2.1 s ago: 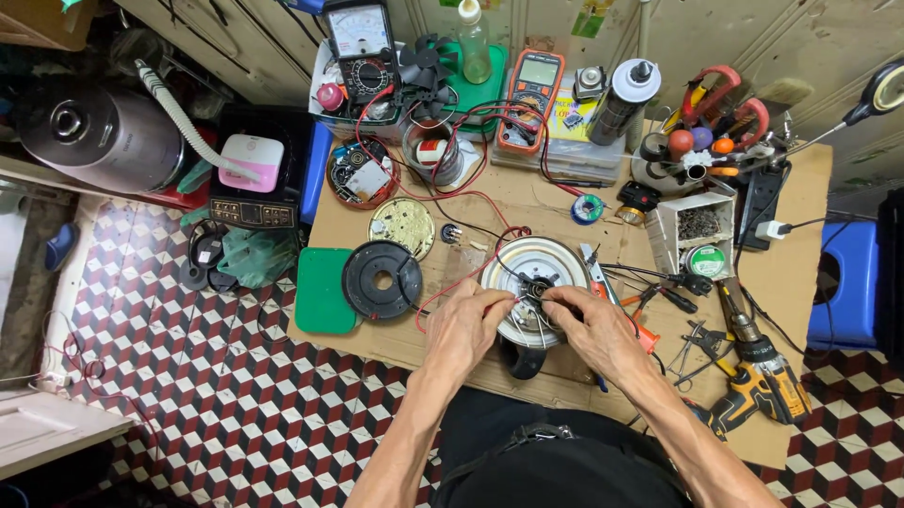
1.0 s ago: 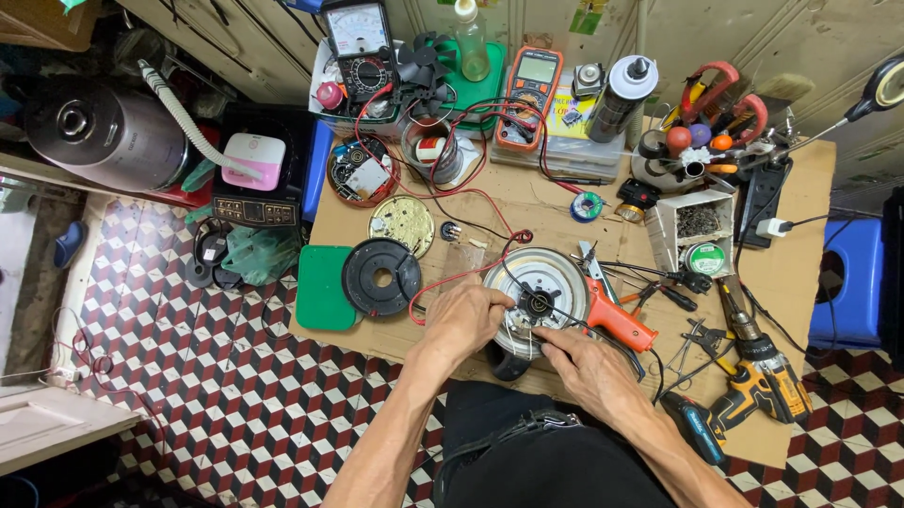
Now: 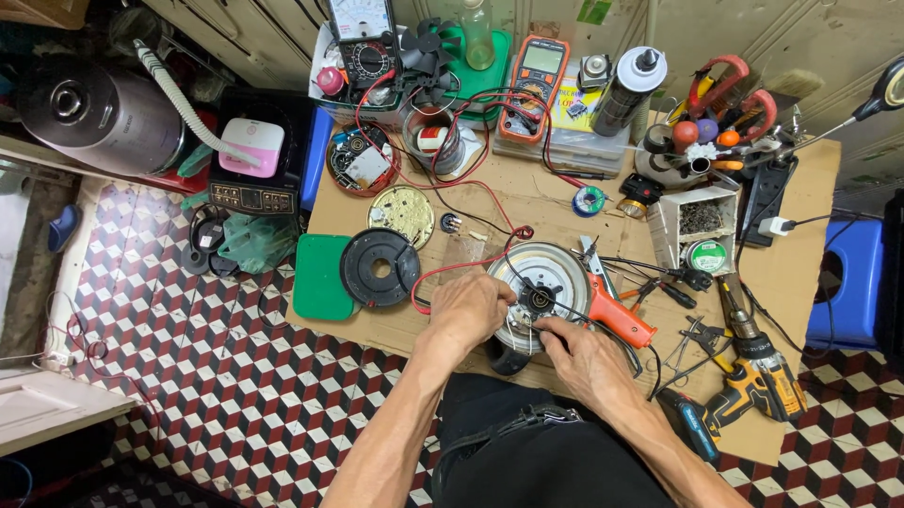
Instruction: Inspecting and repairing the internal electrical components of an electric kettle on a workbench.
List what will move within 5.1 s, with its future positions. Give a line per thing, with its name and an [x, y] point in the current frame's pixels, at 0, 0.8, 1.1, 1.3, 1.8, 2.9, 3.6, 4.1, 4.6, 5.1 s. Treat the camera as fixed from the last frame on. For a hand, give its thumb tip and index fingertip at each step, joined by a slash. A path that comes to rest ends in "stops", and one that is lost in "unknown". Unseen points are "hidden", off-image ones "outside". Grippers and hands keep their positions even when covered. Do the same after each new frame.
red multimeter probe: hidden hidden hidden hidden hidden hidden hidden [479, 309] [459, 334] [442, 299]
left hand: [503, 304]/[510, 299] [506, 304]/[513, 299] [506, 304]/[513, 299] [506, 302]/[512, 298] [505, 303]/[513, 298] [503, 306]/[514, 300] [510, 309]/[517, 302] [504, 306]/[486, 287] [464, 310]/[464, 312] [465, 311]/[483, 318]

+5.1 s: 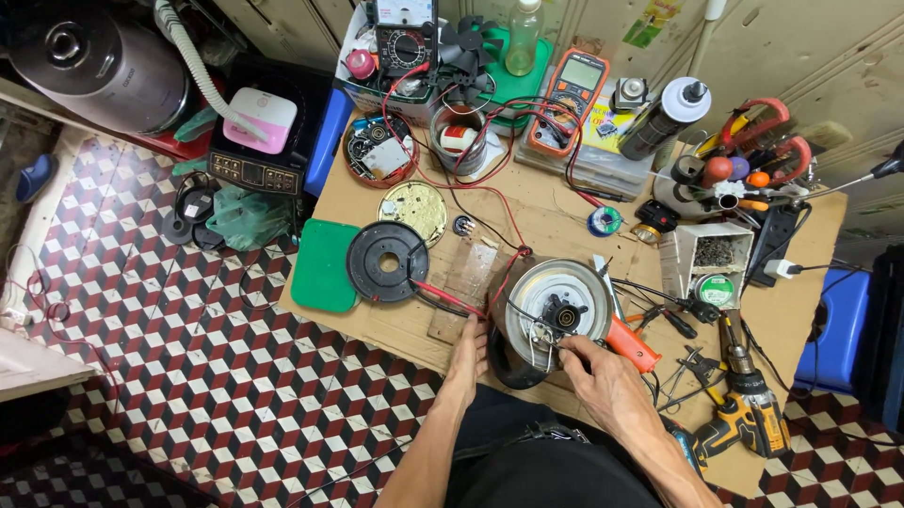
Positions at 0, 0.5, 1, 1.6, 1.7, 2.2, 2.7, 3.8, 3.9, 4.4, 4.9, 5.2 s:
electric kettle with open base: [554, 312] [552, 317] [555, 313] [563, 312] [563, 312] [566, 315] [570, 319] [570, 320] [568, 318] [566, 310] [572, 288] [587, 294]
red multimeter probe: [449, 298] [449, 298] [461, 303] [425, 353] [425, 351] [436, 347] hidden hidden hidden hidden [504, 276] [501, 250]
left hand: [472, 316]/[486, 325] [492, 342]/[488, 329] [442, 282]/[452, 295] [522, 344]/[523, 325] [521, 341]/[519, 332] [528, 335]/[528, 324] [541, 331]/[546, 316] [536, 320]/[533, 321] [534, 320]/[531, 319] [542, 318]/[542, 310] [516, 280]/[514, 266] [550, 284]/[546, 242]
right hand: [564, 355]/[564, 348] [563, 358]/[562, 352] [568, 358]/[567, 349] [569, 357]/[567, 350] [569, 356]/[568, 347] [569, 356]/[568, 350] [571, 358]/[568, 353] [569, 361]/[569, 349] [568, 360]/[568, 352] [575, 347]/[570, 342] [596, 325]/[587, 317] [592, 334]/[589, 325]

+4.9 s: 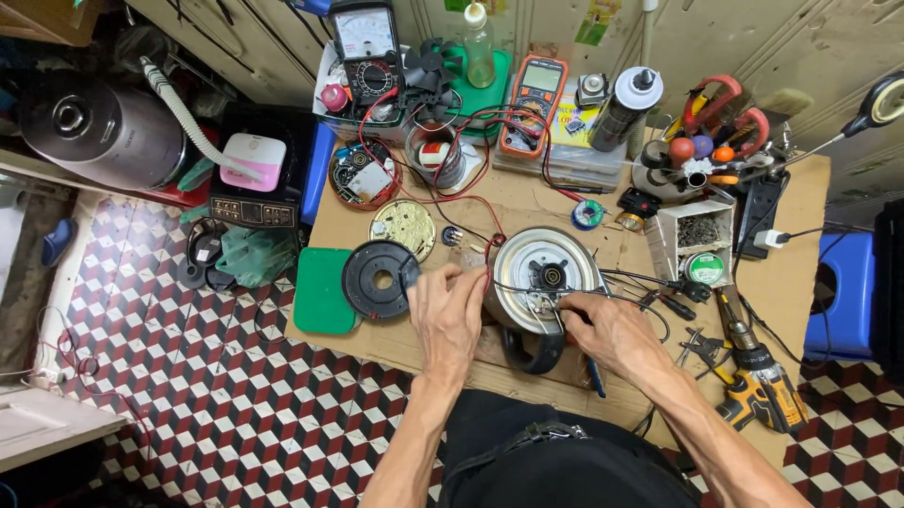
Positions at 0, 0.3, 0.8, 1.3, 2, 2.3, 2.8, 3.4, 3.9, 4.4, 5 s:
electric kettle with open base: [544, 282] [556, 287] [550, 301] [539, 291] [518, 285] [489, 290] [490, 282] [483, 278] [487, 283] stops
red multimeter probe: [486, 279] [482, 255] [500, 229] stops
black multimeter probe: hidden hidden [668, 69] [576, 203] stops
left hand: [481, 281]/[477, 268] [516, 281]/[507, 241] [510, 302]/[495, 269] [493, 291]/[483, 271] [488, 313]/[487, 288] [457, 313]/[460, 293] [451, 311]/[465, 296] [464, 310]/[461, 295] [468, 313]/[466, 300] stops
right hand: [569, 316]/[562, 308] [567, 324]/[566, 316] [706, 36]/[701, 13] [573, 311]/[571, 300] [530, 330]/[539, 315] [499, 337]/[512, 324] [487, 331]/[499, 327] [508, 329]/[519, 316] [494, 330]/[510, 317] [496, 331]/[504, 324] [514, 310]/[521, 302]

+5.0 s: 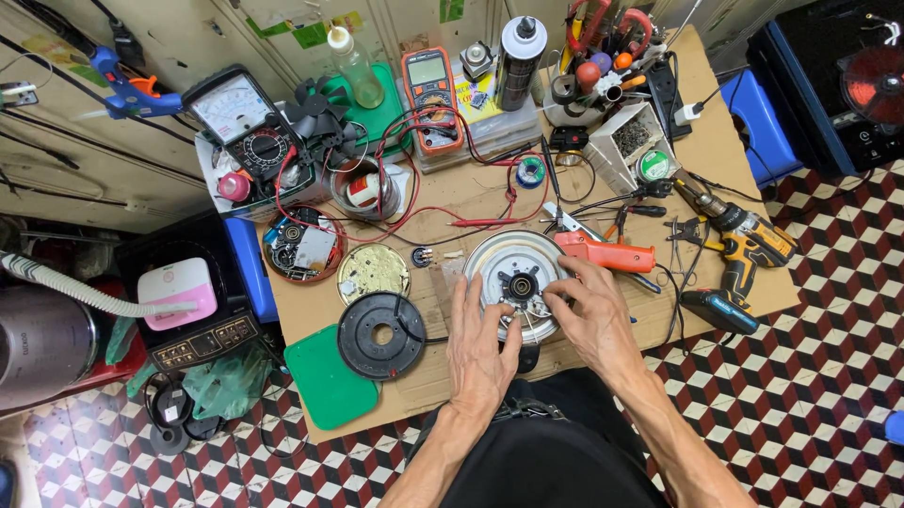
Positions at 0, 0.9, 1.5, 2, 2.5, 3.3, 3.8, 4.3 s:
electric kettle with open base: [517, 286] [521, 280] [526, 279] [524, 272] [522, 262] [522, 262] [525, 262] [530, 267]
left hand: [514, 324]/[505, 313] [518, 317]/[509, 305] [526, 314]/[502, 288] [522, 307]/[499, 280] [504, 281]/[498, 271] [507, 280]/[500, 273] [509, 279]/[503, 269] [513, 284]/[508, 245]
right hand: [552, 298]/[552, 287] [558, 296]/[560, 289] [563, 293]/[566, 287] [559, 288]/[561, 283] [555, 278]/[560, 274] [559, 275]/[562, 270] [561, 277]/[565, 271] [563, 283]/[566, 274]

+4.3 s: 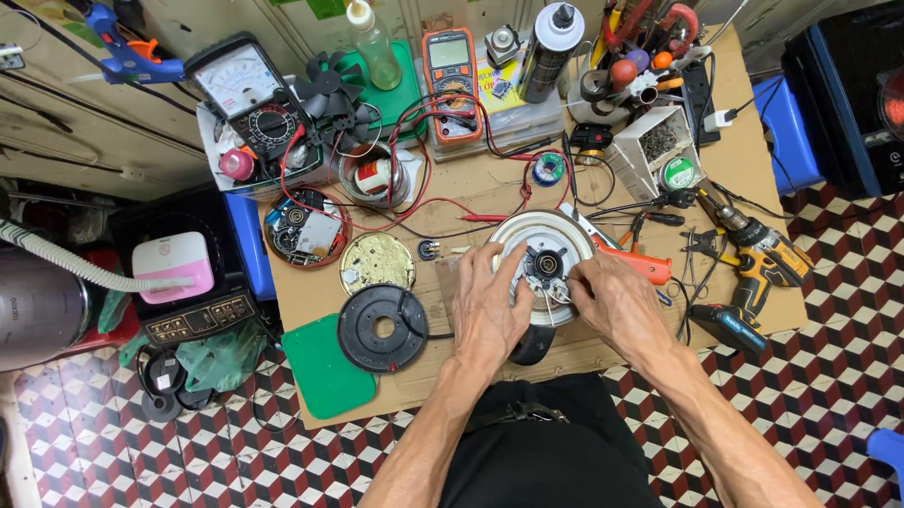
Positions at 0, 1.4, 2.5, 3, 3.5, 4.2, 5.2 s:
electric kettle with open base: [541, 268] [533, 285] [514, 297] [521, 301] [540, 295] [540, 292] [520, 275]
left hand: [522, 286]/[520, 245] [508, 302]/[502, 290] [491, 317]/[481, 311] [500, 326]/[490, 320] [519, 321]/[509, 313] [519, 317]/[509, 311] [493, 300]/[488, 290]
right hand: [575, 287]/[578, 278] [576, 299]/[573, 290] [569, 322]/[577, 293] [547, 342]/[578, 294] [566, 334]/[608, 292] [565, 332]/[607, 290] [556, 313]/[599, 271]

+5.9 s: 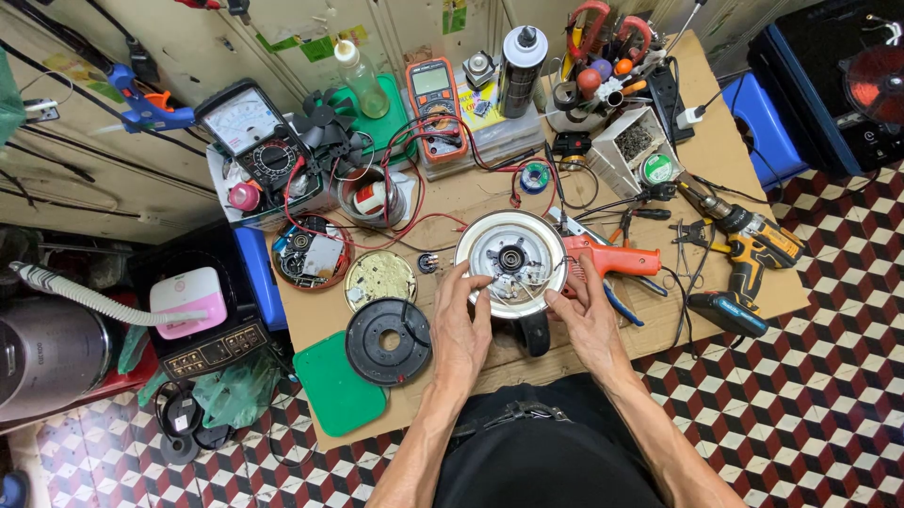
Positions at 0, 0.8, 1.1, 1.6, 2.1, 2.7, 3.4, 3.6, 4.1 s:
electric kettle with open base: [511, 265] [515, 265] [516, 265] [517, 273] [524, 281] stops
left hand: [486, 296]/[485, 281] [491, 295]/[491, 282] [493, 297]/[491, 282] [496, 306]/[491, 291] [501, 314]/[496, 298] [502, 319]/[500, 305] [511, 313]/[502, 300] stops
right hand: [553, 294]/[584, 255] [559, 294]/[586, 257] [559, 294]/[587, 258] [559, 302]/[587, 267] [562, 314]/[585, 274] stops

